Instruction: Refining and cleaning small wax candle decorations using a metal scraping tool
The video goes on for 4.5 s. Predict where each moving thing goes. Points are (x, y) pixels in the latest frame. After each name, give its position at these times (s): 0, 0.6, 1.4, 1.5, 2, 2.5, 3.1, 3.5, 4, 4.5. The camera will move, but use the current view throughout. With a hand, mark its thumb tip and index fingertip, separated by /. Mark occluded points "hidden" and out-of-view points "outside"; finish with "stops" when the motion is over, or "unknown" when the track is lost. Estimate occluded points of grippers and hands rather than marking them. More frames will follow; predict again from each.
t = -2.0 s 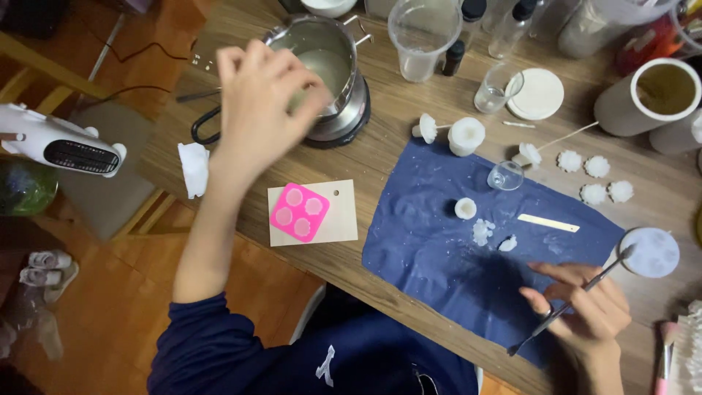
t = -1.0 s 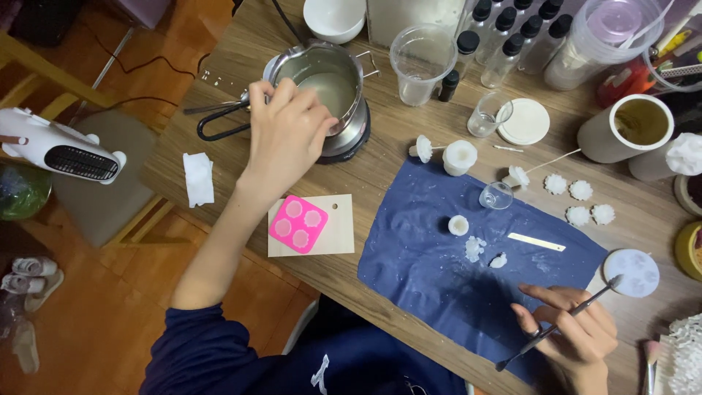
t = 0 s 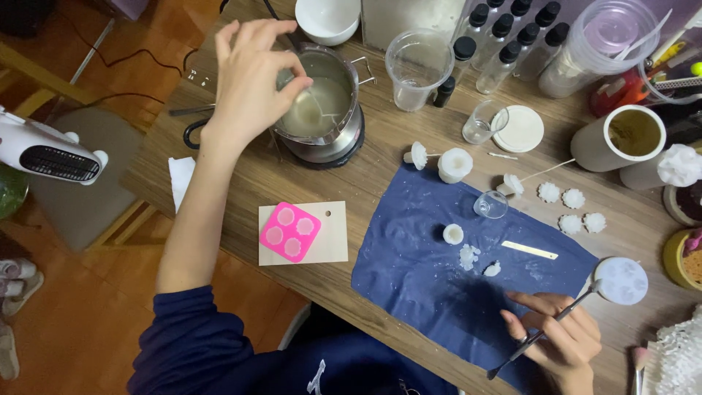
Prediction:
metal scraping tool: (545, 328) (547, 333) (532, 332) (521, 334) (513, 331) (506, 346) (583, 325) (542, 299) (520, 284) (548, 323)
white wax scrap: (491, 269) (491, 269) (491, 269) (491, 269) (491, 269) (491, 269) (491, 269) (491, 269) (494, 265) (509, 309)
left hand: (314, 82)/(301, 82) (328, 116)/(329, 110) (455, 223)/(461, 209) (494, 294)/(502, 258) (513, 289)/(506, 292) (433, 192)/(441, 213) (298, 98)/(283, 96) (332, 115)/(324, 117) (492, 240)/(480, 244) (501, 292)/(517, 265)
right hand: (506, 307)/(523, 326) (507, 315)/(526, 329) (511, 342)/(501, 319) (499, 325)/(496, 314) (494, 330)/(491, 311) (484, 343)/(489, 328) (558, 303)/(559, 282) (506, 290)/(522, 266) (495, 275)/(509, 265) (502, 316)/(504, 295)

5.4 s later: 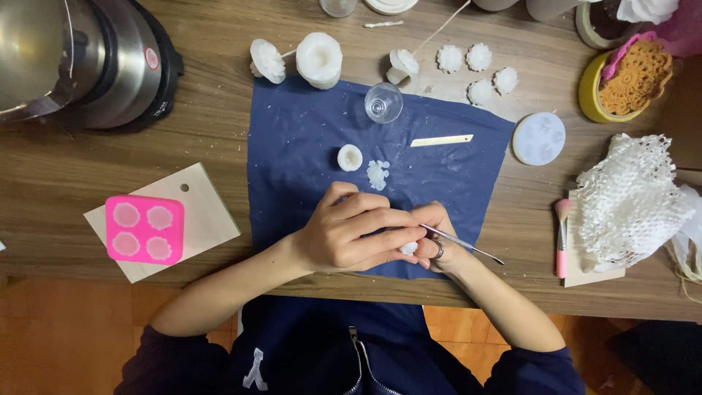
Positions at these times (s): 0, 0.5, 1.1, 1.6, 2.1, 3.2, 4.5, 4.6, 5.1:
metal scraping tool: (456, 241) (488, 213) (471, 204) (512, 201) (491, 242) hidden (456, 208) (461, 210) (446, 207)
small white wax candle: (350, 158) (350, 158) (350, 158) (352, 162) (373, 187) (349, 158) (355, 166) stops
white wax scrap: (408, 247) (172, 149) outside outside hidden hidden hidden hidden hidden
left hand: (416, 248)/(419, 232) (174, 145)/(192, 149) (87, 125)/(75, 120) (354, 171)/(348, 151) (372, 190)/(379, 168) (332, 152)/(350, 140) (346, 156)/(364, 144) stops
right hand: (421, 249)/(400, 241) (488, 198)/(448, 202) (442, 172)/(444, 167) (474, 182)/(461, 175) (459, 228)/(445, 223) (450, 208)/(450, 207) (461, 213)/(443, 211) (467, 214)/(450, 212) (452, 213)/(435, 205)

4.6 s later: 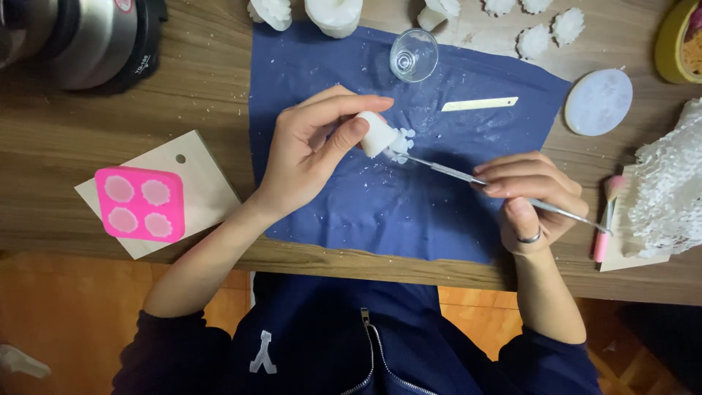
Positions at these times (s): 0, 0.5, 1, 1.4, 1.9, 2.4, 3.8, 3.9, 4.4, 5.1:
metal scraping tool: (502, 191) (484, 187) (483, 194) (493, 186) (498, 186) (501, 176) (387, 197) (388, 200) (393, 213) (503, 217)
small white wax candle: (376, 135) (381, 136) (388, 142) (382, 145) (387, 149) (390, 151) (336, 127) (338, 127) (343, 128) (372, 142)
left hand: (367, 123)/(388, 107) (370, 125)/(391, 113) (385, 145)/(400, 126) (376, 136)/(392, 126) (384, 149)/(399, 128) (382, 148)/(404, 135) (322, 108)/(346, 114) (322, 108)/(347, 114) (332, 109)/(354, 114) (361, 125)/(382, 126)
right hand: (511, 197)/(486, 191) (492, 194)/(469, 182) (484, 198)/(460, 188) (501, 188)/(472, 180) (493, 191)/(467, 177) (508, 176)/(476, 168) (400, 223)/(397, 212) (400, 225)/(398, 217) (405, 228)/(403, 228) (522, 232)/(505, 222)

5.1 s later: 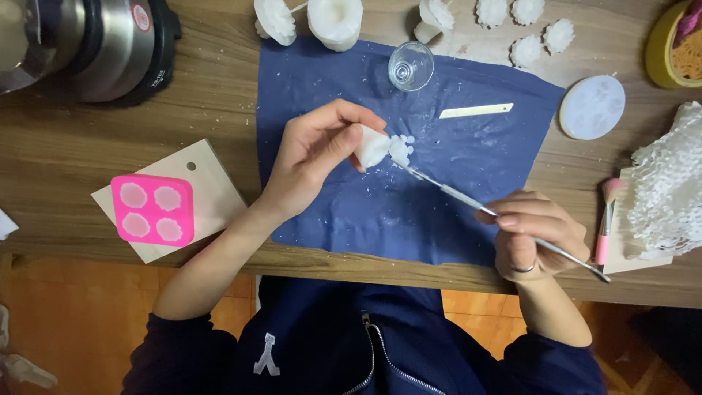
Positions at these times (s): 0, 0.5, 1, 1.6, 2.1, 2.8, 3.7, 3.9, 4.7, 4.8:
metal scraping tool: (499, 217) (474, 224) (482, 223) (469, 224) (470, 224) (463, 233) (477, 224) (467, 224) (462, 228) (464, 232)
small white wax candle: (371, 146) (379, 155) (376, 154) (381, 159) (380, 159) (374, 156) (378, 157) (379, 156) (381, 162) (381, 163)
left hand: (360, 130)/(380, 131) (371, 144)/(389, 147) (365, 142)/(385, 141) (368, 149)/(390, 148) (365, 152)/(388, 148) (366, 150)/(382, 142) (370, 152)/(386, 147) (376, 161)/(386, 146) (381, 183)/(380, 156) (383, 185)/(385, 149)
right hand: (518, 231)/(502, 223) (478, 232)/(460, 220) (492, 235)/(469, 224) (478, 232)/(456, 221) (476, 238)/(458, 225) (473, 242)/(450, 235) (486, 242)/(462, 229) (479, 239)/(453, 227) (474, 241)/(445, 233) (475, 239)/(446, 234)

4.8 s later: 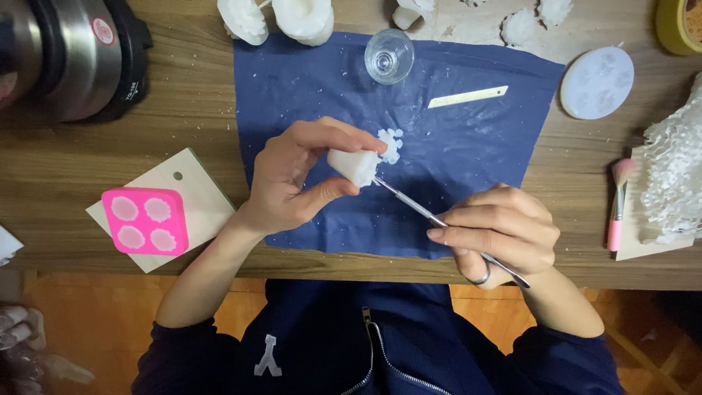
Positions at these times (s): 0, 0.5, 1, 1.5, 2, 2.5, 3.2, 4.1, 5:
metal scraping tool: (451, 232) (474, 225) (459, 231) (472, 223) (477, 217) (454, 227) (463, 219) (456, 222) (472, 223)
small white wax candle: (354, 166) (360, 179) (356, 173) (352, 168) (341, 146) (349, 158) (353, 173) (354, 164) (358, 176)
left hand: (359, 189)/(357, 151) (369, 188)/(365, 171) (361, 188)/(356, 170) (360, 182)/(354, 177) (350, 160)/(352, 131) (347, 165)/(364, 145) (352, 180)/(360, 163) (351, 181)/(353, 158) (353, 204)/(350, 168)
right hand: (462, 240)/(432, 233) (486, 231)/(461, 231) (468, 239)/(442, 235) (485, 229)/(462, 229) (493, 217)/(471, 217) (459, 233)/(440, 229) (479, 228)/(455, 225) (470, 231)/(445, 229) (485, 231)/(461, 230)

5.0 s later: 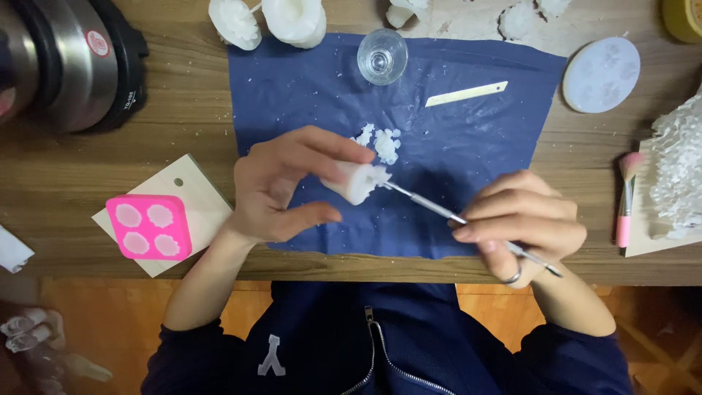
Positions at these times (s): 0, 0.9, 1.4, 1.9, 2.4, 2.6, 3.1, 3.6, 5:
left hand: (347, 209)/(342, 173) (349, 196)/(350, 165) (355, 192)/(359, 172) (355, 188)/(358, 174) (354, 186)/(356, 174) (357, 189)/(362, 172) (353, 193)/(353, 179) (346, 211)/(343, 192) (360, 211)/(360, 169)
right hand: (483, 234)/(459, 232) (491, 231)/(467, 232) (479, 226)/(455, 231) (478, 223)/(458, 228) (478, 226)/(456, 230) (477, 227)/(456, 235) (472, 233)/(449, 236) (489, 233)/(463, 233) (472, 237)/(449, 243)

